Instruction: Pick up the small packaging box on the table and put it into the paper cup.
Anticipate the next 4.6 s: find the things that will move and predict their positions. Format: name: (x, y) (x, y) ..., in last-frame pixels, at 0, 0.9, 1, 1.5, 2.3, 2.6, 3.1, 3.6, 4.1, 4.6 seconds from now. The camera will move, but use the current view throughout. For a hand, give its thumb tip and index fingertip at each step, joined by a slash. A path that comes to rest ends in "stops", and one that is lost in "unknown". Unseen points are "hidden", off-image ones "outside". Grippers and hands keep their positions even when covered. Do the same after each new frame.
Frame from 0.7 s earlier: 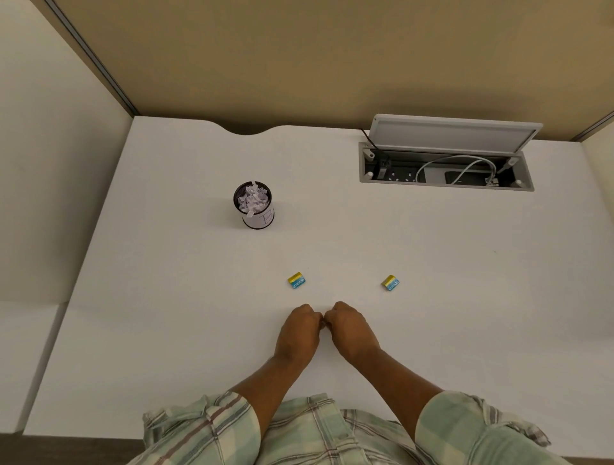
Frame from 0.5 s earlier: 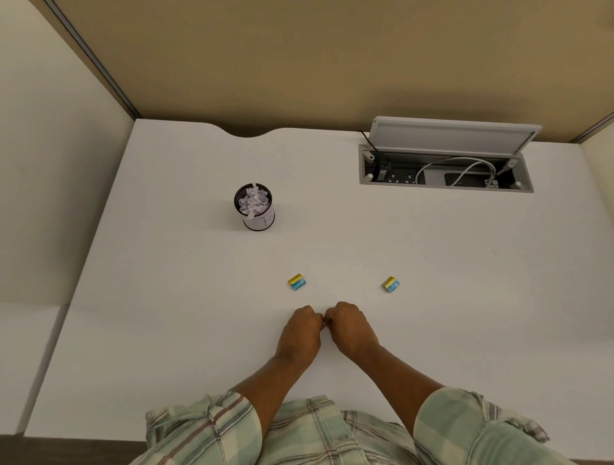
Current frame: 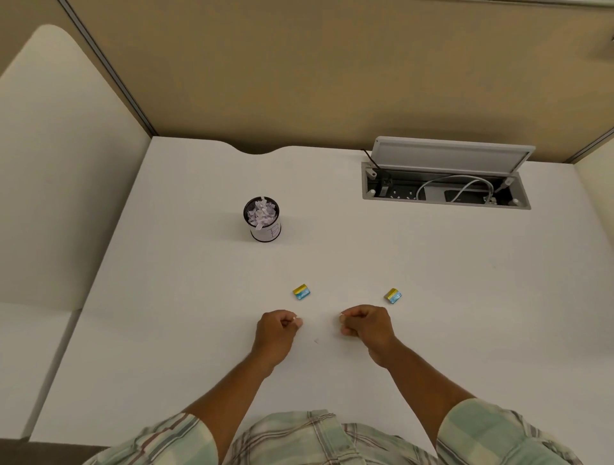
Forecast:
left hand: (299, 320)/(298, 324) (242, 212)/(251, 211) (247, 212)/(250, 211) (254, 213)/(257, 209) (316, 342)/(312, 331) (319, 340)/(316, 332) (301, 321)/(302, 323) (257, 227)/(259, 228) (244, 204)/(245, 205) (268, 223)/(267, 224)
right hand: (342, 322)/(343, 320) (272, 202)/(266, 205) (270, 203)/(266, 203) (287, 218)/(286, 217) (330, 329)/(331, 323) (328, 334)/(331, 331) (331, 317)/(332, 320) (281, 225)/(281, 224) (269, 198)/(264, 201) (292, 209)/(299, 211)

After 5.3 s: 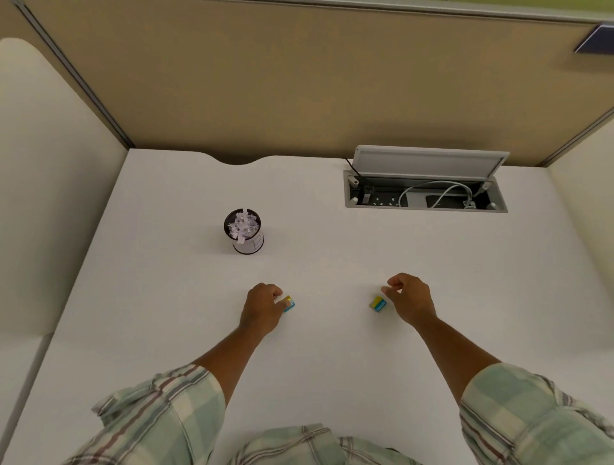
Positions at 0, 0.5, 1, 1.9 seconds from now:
small yellow and blue box: (287, 303) (286, 303) (278, 302) (234, 221)
small yellow and blue box: (378, 304) (378, 306) (357, 300) (247, 218)
left hand: (287, 302)/(280, 294) (288, 308)/(283, 303) (282, 307)/(277, 305) (227, 222)/(227, 223)
right hand: (384, 289)/(389, 287) (376, 310)/(383, 306) (363, 301)/(362, 298) (256, 213)/(253, 216)

